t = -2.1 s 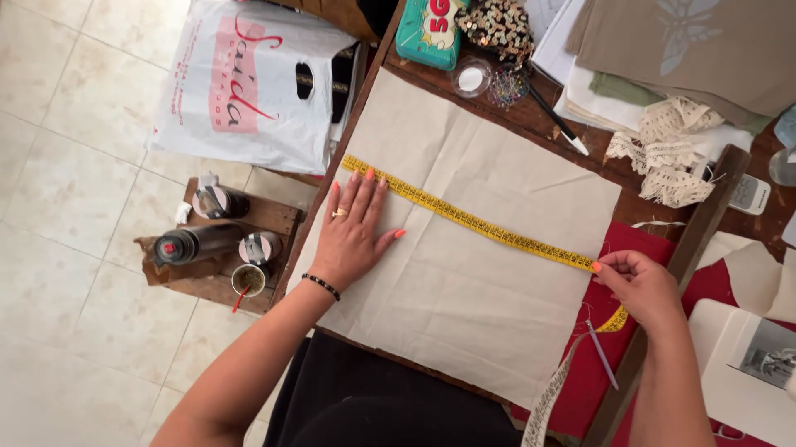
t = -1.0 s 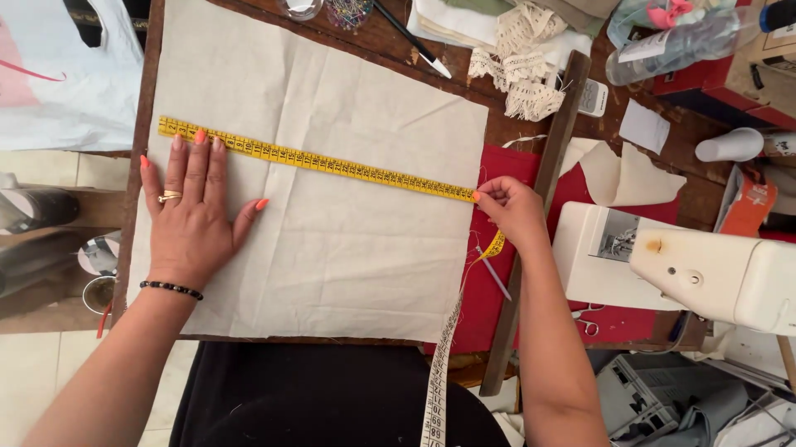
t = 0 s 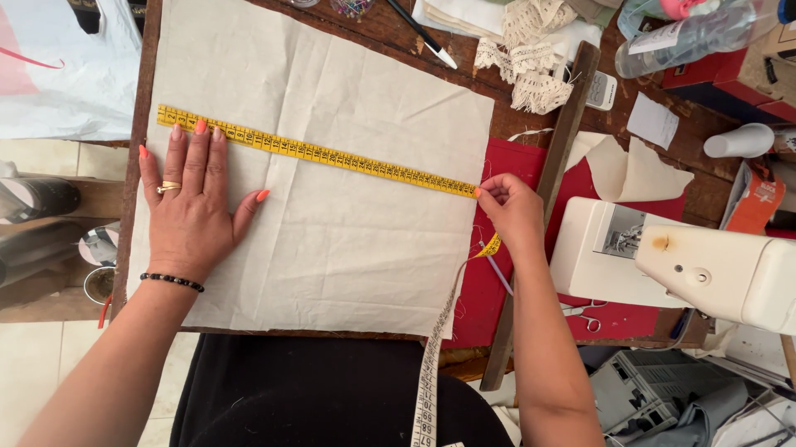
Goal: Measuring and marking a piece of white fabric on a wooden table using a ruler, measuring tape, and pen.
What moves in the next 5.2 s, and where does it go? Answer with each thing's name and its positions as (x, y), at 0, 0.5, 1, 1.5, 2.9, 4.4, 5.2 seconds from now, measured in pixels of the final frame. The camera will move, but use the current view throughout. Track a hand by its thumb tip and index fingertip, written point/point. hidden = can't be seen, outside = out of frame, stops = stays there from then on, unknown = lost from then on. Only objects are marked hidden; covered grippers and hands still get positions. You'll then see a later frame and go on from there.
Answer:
yellow measuring tape: (403, 174) (402, 174) (401, 175) (403, 174) (428, 101) (421, 92) (378, 239)
left hand: (265, 191)/(217, 132) (265, 191)/(216, 132) (265, 191)/(216, 133) (265, 189)/(218, 132) (279, 103)/(228, 37) (280, 99)/(238, 33) (256, 84)/(239, 55)
right hand: (478, 192)/(481, 193) (477, 192)/(481, 193) (477, 192)/(481, 193) (477, 192)/(481, 192) (495, 121)/(499, 123) (496, 119)/(499, 121) (437, 301)/(438, 293)

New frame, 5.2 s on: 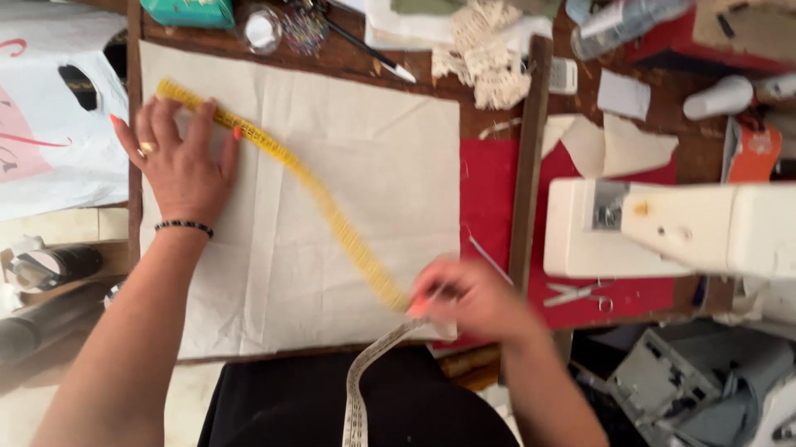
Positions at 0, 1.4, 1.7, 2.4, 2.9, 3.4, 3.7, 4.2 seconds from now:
yellow measuring tape: (354, 248) outside outside outside outside outside (438, 354) (439, 344)
long wooden ruler: (525, 205) (552, 196) (507, 206) (329, 255) (308, 134) (390, 119) stops
left hand: (230, 126)/(211, 104) (384, 322)/(394, 280) (419, 306)/(414, 264) (329, 255)/(311, 234) (257, 150)/(251, 152) outside outside (259, 436)/(270, 423)
right hand: (418, 298)/(418, 290) (515, 363)/(548, 341) (497, 384)/(524, 353) (456, 407)/(471, 379) (491, 313)/(460, 310) outside (529, 321)/(522, 311) (556, 337)/(565, 283)

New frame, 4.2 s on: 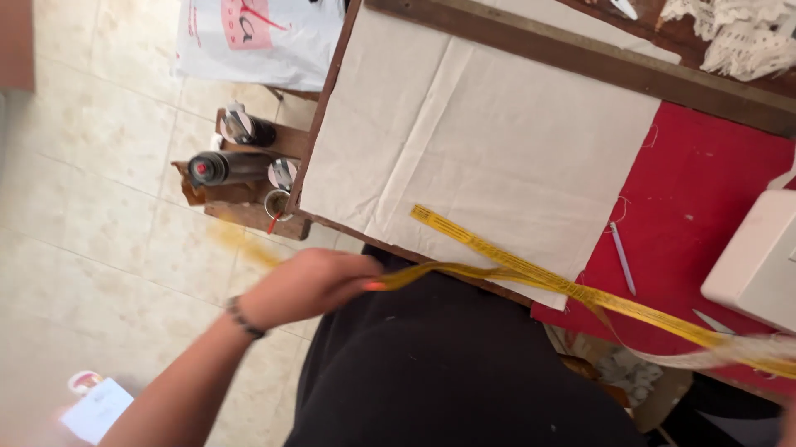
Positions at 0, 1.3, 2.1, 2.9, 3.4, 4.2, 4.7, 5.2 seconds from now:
yellow measuring tape: (560, 286) (560, 236) (562, 240) (548, 254) (545, 254) (546, 252) (515, 262) (538, 276)
left hand: (373, 281)/(382, 279) (372, 197)/(381, 193) (350, 236)/(361, 231) (368, 241)/(351, 196) (364, 241)/(341, 191) (361, 237)/(337, 188) stops
right hand: (709, 337)/(756, 280) (527, 276)/(532, 255) (424, 255)/(432, 239) (421, 225)/(424, 223) (410, 223)/(411, 224) (411, 224)/(414, 224) (534, 272)/(539, 267) (569, 289)/(575, 288)

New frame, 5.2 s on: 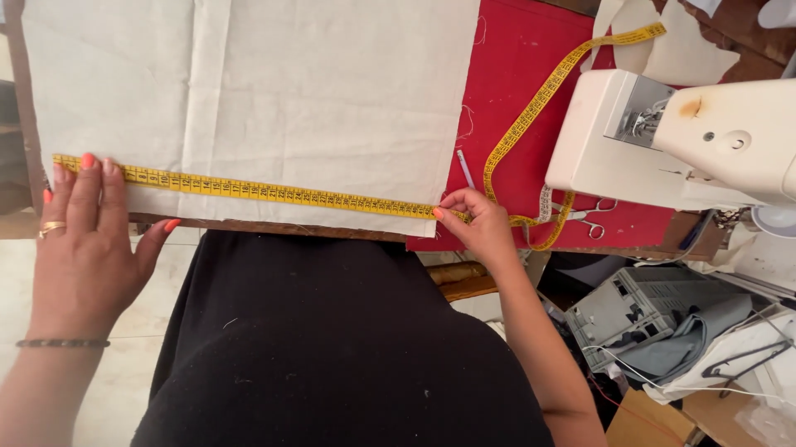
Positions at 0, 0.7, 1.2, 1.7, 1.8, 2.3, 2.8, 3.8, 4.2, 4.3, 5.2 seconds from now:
yellow measuring tape: (404, 209) (405, 211) (402, 211) (401, 211) (401, 211) (395, 214) (430, 111) (402, 45) (412, 52) (410, 48) (378, 47)
left hand: (174, 224)/(109, 164) (167, 226)/(106, 166) (166, 224)/(107, 165) (161, 222)/(109, 165) (157, 219)/(108, 165) (111, 178)/(98, 159) (64, 19)/(38, 12) (184, 48)/outside (188, 68)/outside (184, 51)/outside (456, 133)/(449, 56)
right hand: (437, 212)/(443, 210) (435, 213)/(442, 212) (435, 213)/(442, 213) (435, 212)/(441, 212) (435, 213)/(442, 212) (434, 215)/(441, 209) (480, 127)/(483, 122) (465, 71)/(470, 67) (470, 74)/(479, 64) (469, 70)/(476, 65) (462, 62)/(473, 55)

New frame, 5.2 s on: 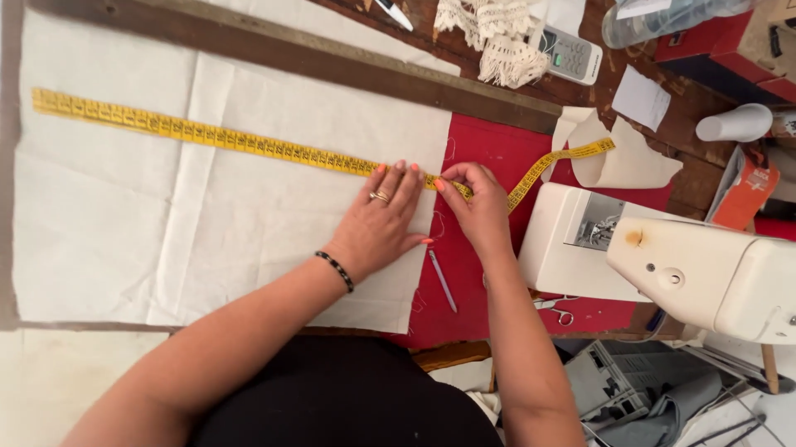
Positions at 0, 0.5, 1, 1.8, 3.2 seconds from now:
yellow measuring tape: (361, 166) (360, 166) (361, 164) (360, 161) (344, 149)
lilac pen: (443, 281) (443, 281) (508, 194) (483, 176) (482, 123)
left hand: (430, 242)/(424, 179) (433, 250)/(427, 183) (439, 251)/(433, 186) (438, 246)/(434, 186) (405, 182)/(415, 181)
right hand: (436, 183)/(446, 177) (430, 284)/(454, 270) (479, 182)/(478, 184) (441, 165)/(443, 168) (463, 126)/(470, 97)

